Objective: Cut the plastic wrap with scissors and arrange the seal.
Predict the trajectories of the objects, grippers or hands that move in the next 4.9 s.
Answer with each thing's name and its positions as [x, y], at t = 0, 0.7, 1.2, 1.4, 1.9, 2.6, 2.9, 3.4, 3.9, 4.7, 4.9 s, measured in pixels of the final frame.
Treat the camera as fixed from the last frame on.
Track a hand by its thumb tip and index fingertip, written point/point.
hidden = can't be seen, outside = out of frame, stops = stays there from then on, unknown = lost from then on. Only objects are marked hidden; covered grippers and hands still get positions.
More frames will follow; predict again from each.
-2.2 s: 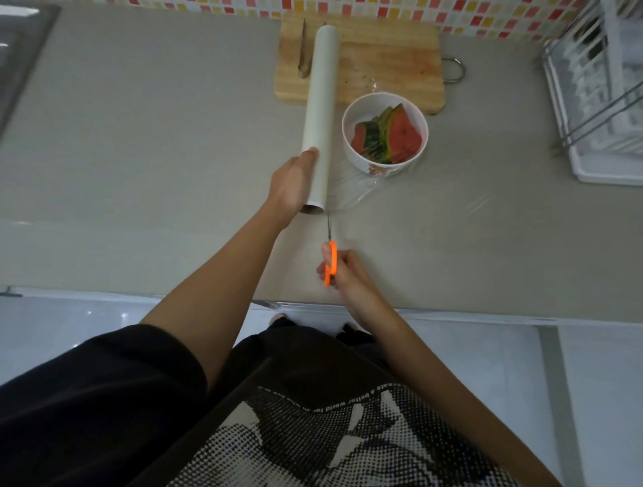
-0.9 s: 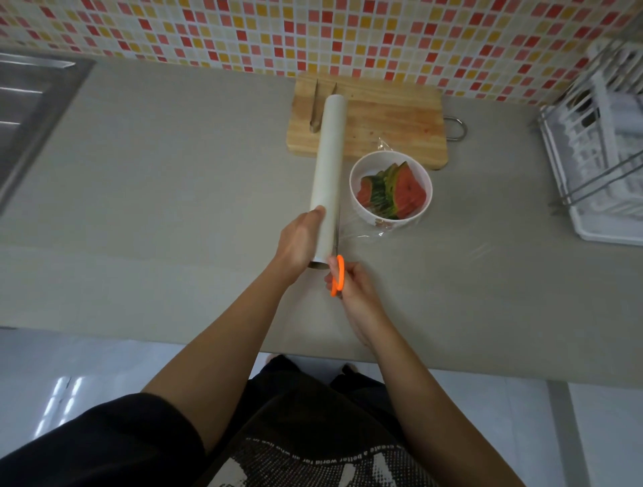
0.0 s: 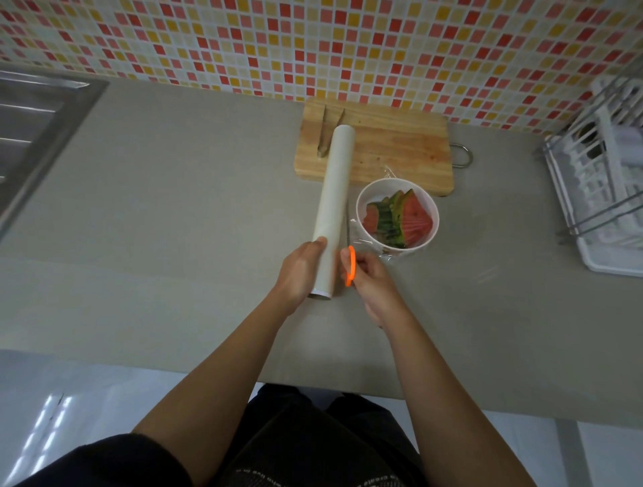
roll of plastic wrap: [334, 211] [320, 219] [304, 222] [298, 222] [279, 223] [243, 221] [243, 226] [242, 225] [251, 225] [247, 224] [242, 223]
orange-handled scissors: [350, 250] [338, 228] [330, 214] [326, 207] [323, 184] [283, 245] [281, 247] [278, 252] [276, 250] [282, 247] [282, 247]
left hand: [324, 239]/[331, 257] [303, 247]/[313, 263] [279, 247]/[295, 260] [272, 245]/[289, 259] [248, 241]/[264, 256] [225, 235]/[229, 241] [223, 243]/[227, 257] [227, 241]/[220, 217] [228, 241]/[225, 222] [213, 227]/[200, 213] [287, 228]/[286, 220]
right hand: [340, 249]/[339, 265] [327, 229]/[324, 239] [319, 212]/[319, 222] [316, 204]/[316, 216] [315, 180]/[310, 197] [278, 247]/[285, 261] [278, 253]/[287, 261] [272, 262]/[278, 253] [269, 262]/[276, 254] [369, 205]/[369, 204] [459, 194]/[446, 204]

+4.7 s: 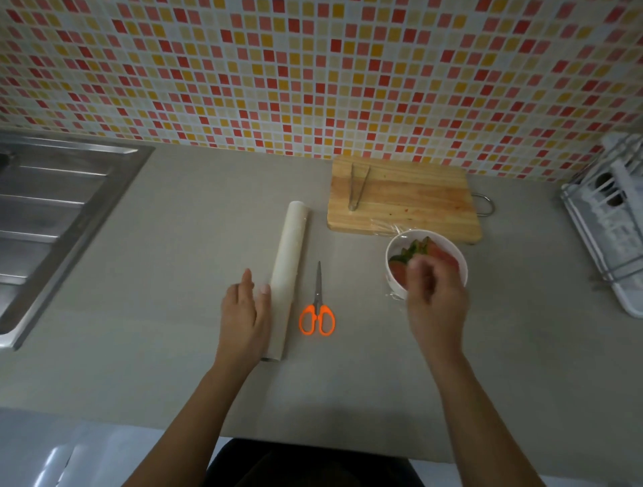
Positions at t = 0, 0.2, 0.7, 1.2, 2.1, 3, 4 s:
white bowl of watermelon slices: [426, 266] [426, 266] [418, 277] [418, 289] [418, 278] stops
clear sheet of plastic wrap: [422, 259] [422, 259] [418, 277] [416, 289] [416, 278] stops
left hand: [262, 285]/[247, 269] [335, 284]/[329, 274] [368, 248]/[371, 264] [367, 254]/[375, 275] [360, 233]/[384, 256] [344, 241]/[351, 271] [396, 227]/[395, 247]
right hand: [415, 261]/[413, 260] [496, 246]/[481, 255] [477, 262]/[441, 276] [449, 237]/[434, 270] [467, 256]/[445, 263] [472, 255]/[444, 256] [451, 244]/[442, 260]

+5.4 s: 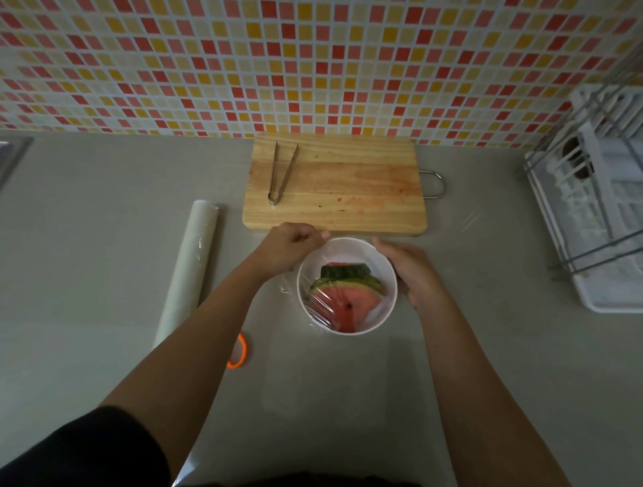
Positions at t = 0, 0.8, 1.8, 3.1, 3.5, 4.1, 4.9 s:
left hand: [327, 231]/[322, 253] [321, 228]/[316, 250] [305, 242]/[310, 256] [301, 253]/[321, 242] [287, 237]/[312, 243] [321, 220]/[351, 239] [267, 288]/[297, 298]
right hand: [370, 241]/[364, 253] [376, 232]/[363, 244] [375, 237]/[358, 252] [395, 245]/[367, 232] [410, 238]/[369, 249] [382, 227]/[350, 246] [410, 233]/[370, 236]

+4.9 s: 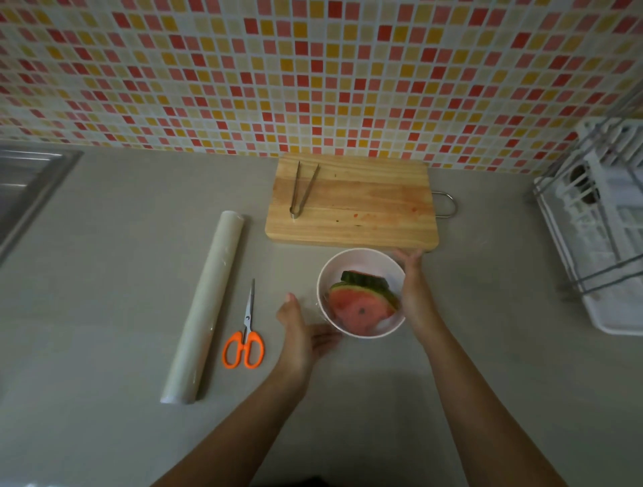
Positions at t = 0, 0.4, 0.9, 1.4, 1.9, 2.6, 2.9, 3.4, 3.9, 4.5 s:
white bowl of watermelon slices: [362, 293] [363, 308] stops
clear sheet of plastic wrap: [362, 293] [363, 308] stops
left hand: [286, 293]/[314, 304] [313, 257]/[337, 281] [352, 261]/[356, 270] [356, 253]/[357, 262] [357, 248]/[360, 261] [355, 253]/[357, 252] [346, 263]/[350, 241] [301, 242]/[319, 240] [338, 239]/[366, 257] [314, 251]/[342, 252]
right hand: [422, 246]/[384, 249] [414, 275]/[389, 307] [393, 256]/[379, 276] [397, 258]/[383, 275] [386, 257]/[376, 271] [384, 263]/[384, 259] [384, 257]/[374, 261] [453, 262]/[437, 252] [413, 256]/[368, 263] [405, 243]/[374, 241]

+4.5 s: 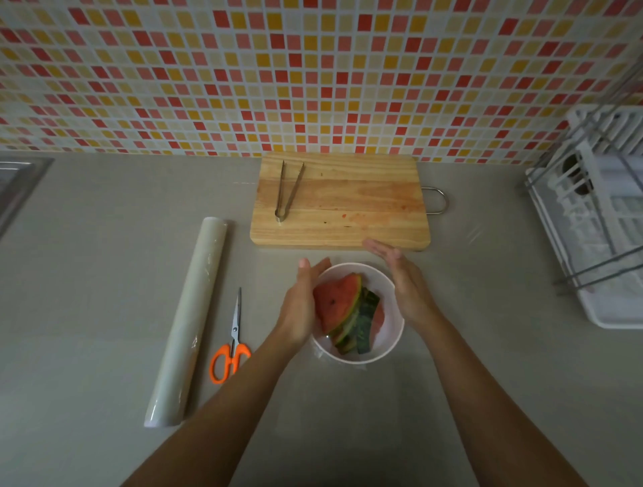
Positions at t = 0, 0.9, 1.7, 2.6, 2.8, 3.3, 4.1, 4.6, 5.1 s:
white bowl of watermelon slices: [355, 312] [355, 314] [352, 311] [346, 323] [346, 324] [356, 310] [359, 317] [357, 315] [350, 319]
clear sheet of plastic wrap: [355, 312] [355, 314] [352, 311] [346, 323] [346, 324] [356, 310] [360, 315] [357, 315] [350, 319]
left hand: [300, 257]/[330, 256] [300, 270]/[322, 295] [281, 265]/[303, 251] [318, 271]/[334, 280] [292, 284]/[306, 264] [317, 253]/[349, 263] [318, 253]/[362, 285] [311, 246]/[328, 241] [319, 248]/[354, 280]
right hand: [394, 246]/[363, 243] [375, 237]/[370, 289] [423, 282]/[384, 284] [391, 275]/[354, 277] [406, 278]/[370, 267] [411, 277]/[367, 280] [412, 274]/[366, 280] [407, 271]/[364, 275] [406, 268]/[360, 272]

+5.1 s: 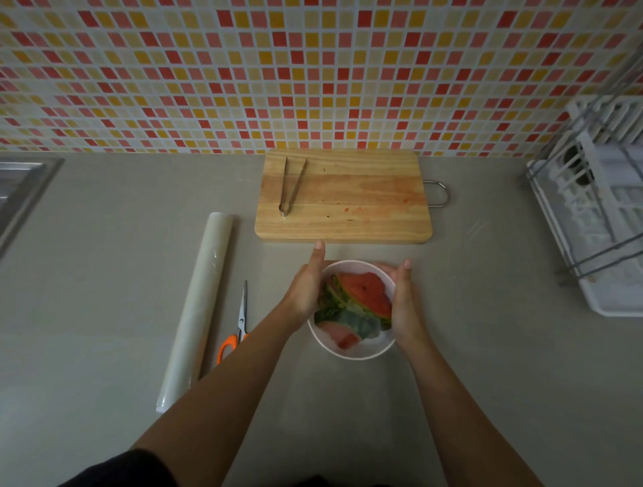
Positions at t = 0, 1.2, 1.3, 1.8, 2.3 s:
white bowl of watermelon slices: [354, 309] [348, 296] [346, 293] [336, 282] [335, 283]
clear sheet of plastic wrap: [354, 309] [348, 296] [346, 293] [336, 282] [335, 283]
left hand: [322, 240]/[357, 272] [264, 287]/[307, 287] [257, 282]/[296, 276] [263, 248]/[286, 240] [279, 255]/[315, 251]
right hand: [408, 257]/[363, 264] [421, 276]/[378, 264] [420, 273]/[379, 268] [416, 264]/[385, 250] [392, 248]/[356, 246]

